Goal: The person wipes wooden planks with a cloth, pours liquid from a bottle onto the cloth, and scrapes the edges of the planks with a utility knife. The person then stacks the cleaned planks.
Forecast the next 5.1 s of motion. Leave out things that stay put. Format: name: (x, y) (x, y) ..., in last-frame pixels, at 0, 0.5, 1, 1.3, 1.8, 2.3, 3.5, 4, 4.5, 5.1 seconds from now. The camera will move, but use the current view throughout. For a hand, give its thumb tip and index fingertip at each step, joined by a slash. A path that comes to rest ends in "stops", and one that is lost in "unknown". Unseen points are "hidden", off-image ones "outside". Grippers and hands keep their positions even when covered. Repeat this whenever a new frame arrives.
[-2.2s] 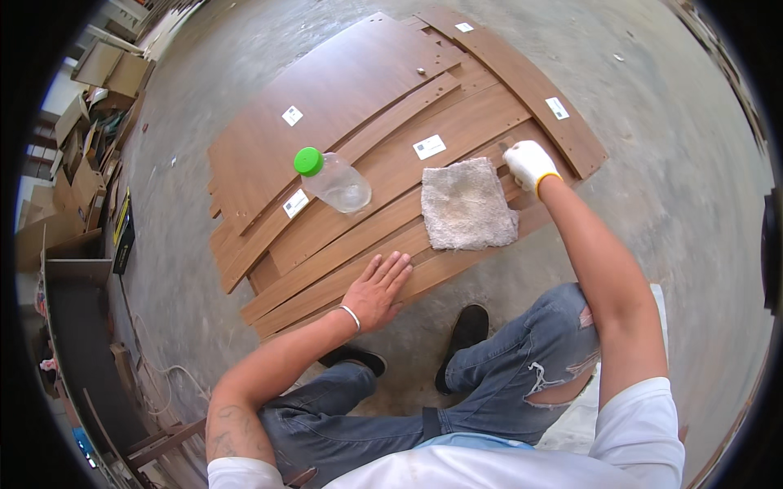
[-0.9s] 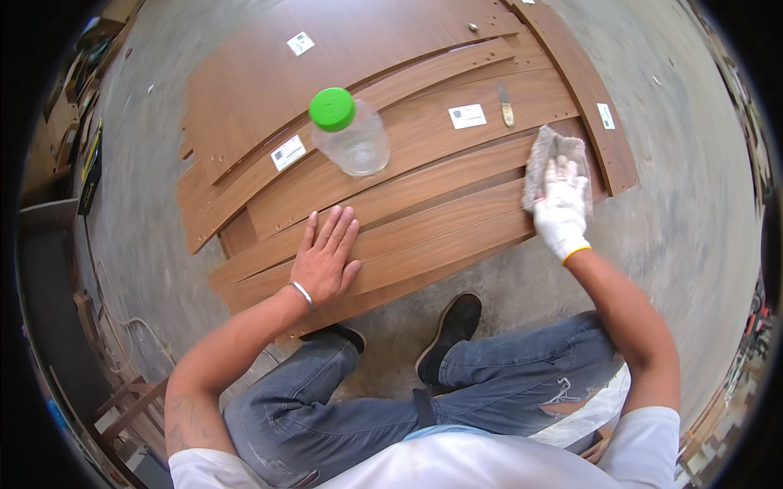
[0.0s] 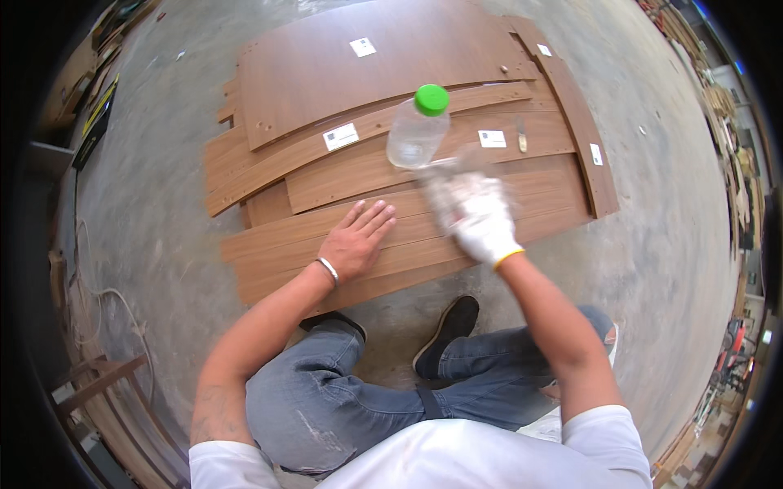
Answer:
grey-white wiping cloth: (460, 193) (503, 204) (276, 231) (353, 244) (353, 240) (365, 237) (350, 205) (538, 205) (543, 214) (560, 131)
pair of narrow wooden planks: (416, 247) (416, 247) (416, 247) (416, 247) (416, 247) (416, 247) (416, 247) (416, 247) (416, 247) (455, 213)
left hand: (380, 240)/(395, 218) (322, 245)/(315, 219) (261, 269)/(242, 246) (260, 268)/(237, 253) (260, 268)/(257, 252) (257, 268)/(253, 252) (262, 250)/(252, 227) (315, 243)/(302, 211) (333, 276)/(308, 224) (320, 303)/(310, 251)
right hand: (463, 214)/(462, 186) (483, 236)/(489, 205) (275, 273)/(256, 245) (366, 281)/(342, 260) (351, 284)/(335, 252) (362, 279)/(351, 252) (340, 257)/(333, 224) (521, 224)/(532, 210) (566, 188)/(557, 196) (438, 285)/(431, 267)

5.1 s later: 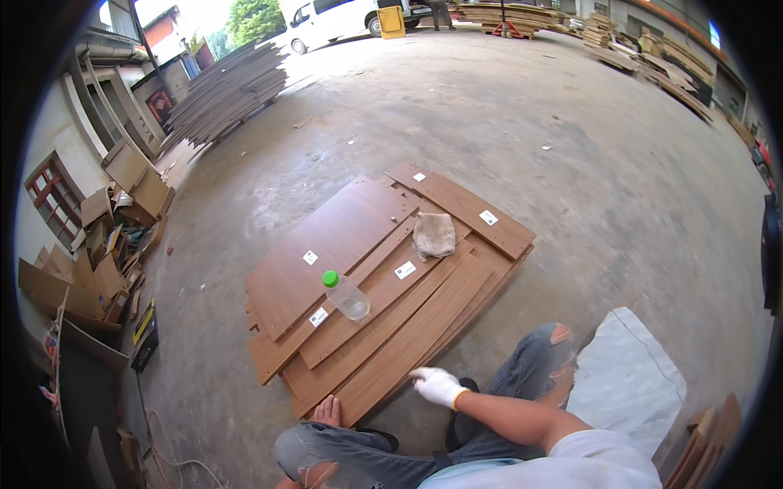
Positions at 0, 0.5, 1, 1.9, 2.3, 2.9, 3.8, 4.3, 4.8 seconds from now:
pair of narrow wooden planks: (420, 333) (417, 337) (400, 335) (445, 294) (533, 239) (638, 296) (685, 352) hidden hidden
left hand: (356, 431)/(335, 397) (352, 424)/(326, 393) (316, 414)/(299, 376) (323, 436)/(292, 382) (458, 372)/(435, 323) (530, 392)/(538, 338) (550, 419)/(589, 378) (540, 336)/(546, 327) (517, 324)/(520, 320)
right hand: (416, 380)/(412, 373) (410, 400)/(405, 396) (394, 378)/(395, 383) (401, 349)/(390, 339) (504, 317)/(476, 284) (600, 330)/(589, 309) (626, 385)/(657, 370) unknown

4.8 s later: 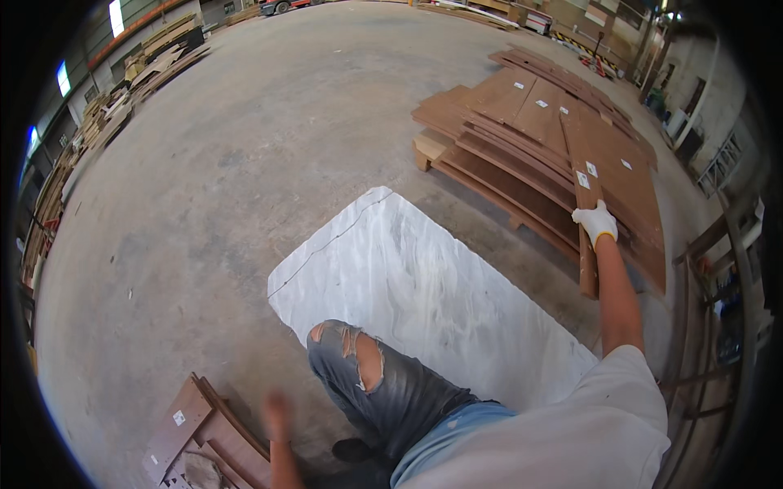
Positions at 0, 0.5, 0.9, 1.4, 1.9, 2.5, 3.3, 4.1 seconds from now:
pair of narrow wooden planks: (586, 189) (565, 152) (554, 134) (559, 131) (559, 118) (554, 131) (567, 114) (566, 107)
left hand: (286, 396)/(283, 390) (293, 410)/(289, 404) (298, 415)/(292, 410) (298, 422)/(292, 413) (305, 425)/(298, 419) (305, 415)/(296, 410) (306, 428)/(297, 421) (309, 438)/(300, 432)
right hand: (579, 215)/(603, 198) (561, 170)/(581, 164) (555, 199)/(565, 173) (554, 189)/(553, 167) (562, 167)/(559, 147) (577, 152)/(573, 140) (544, 173)/(555, 147) (543, 140)/(565, 140)

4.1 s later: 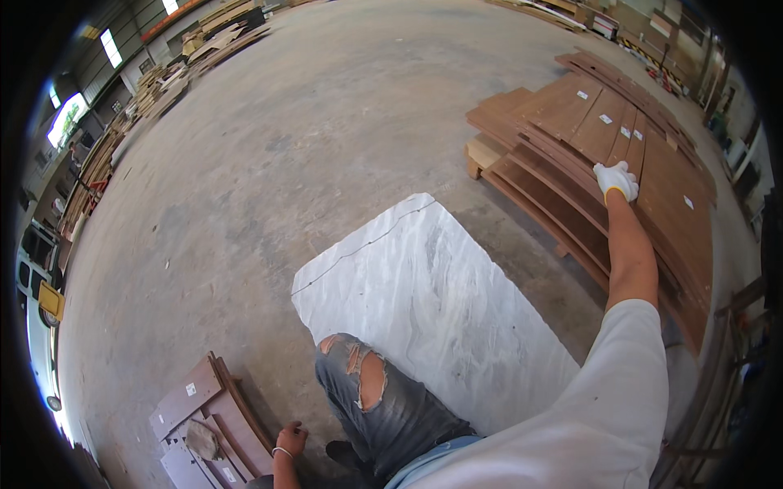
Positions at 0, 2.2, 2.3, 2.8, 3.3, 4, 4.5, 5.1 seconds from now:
pair of narrow wooden planks: (629, 139) hidden hidden hidden hidden (639, 156) stops
single narrow wooden plank: (232, 450) (232, 450) (232, 450) (232, 450) (266, 485) (165, 290) (442, 208) (610, 196)
left hand: (306, 431)/(300, 423) outside outside outside outside (259, 442)/(261, 437) (341, 392)/(341, 377) (322, 407)/(317, 404)
right hand: (601, 165)/(624, 168) (171, 439)/(124, 423) (174, 442)/(132, 429) (187, 449)/(151, 449) (276, 417)/(257, 414) outside/(306, 477) (364, 380)/(361, 362) (574, 250)/(573, 238)

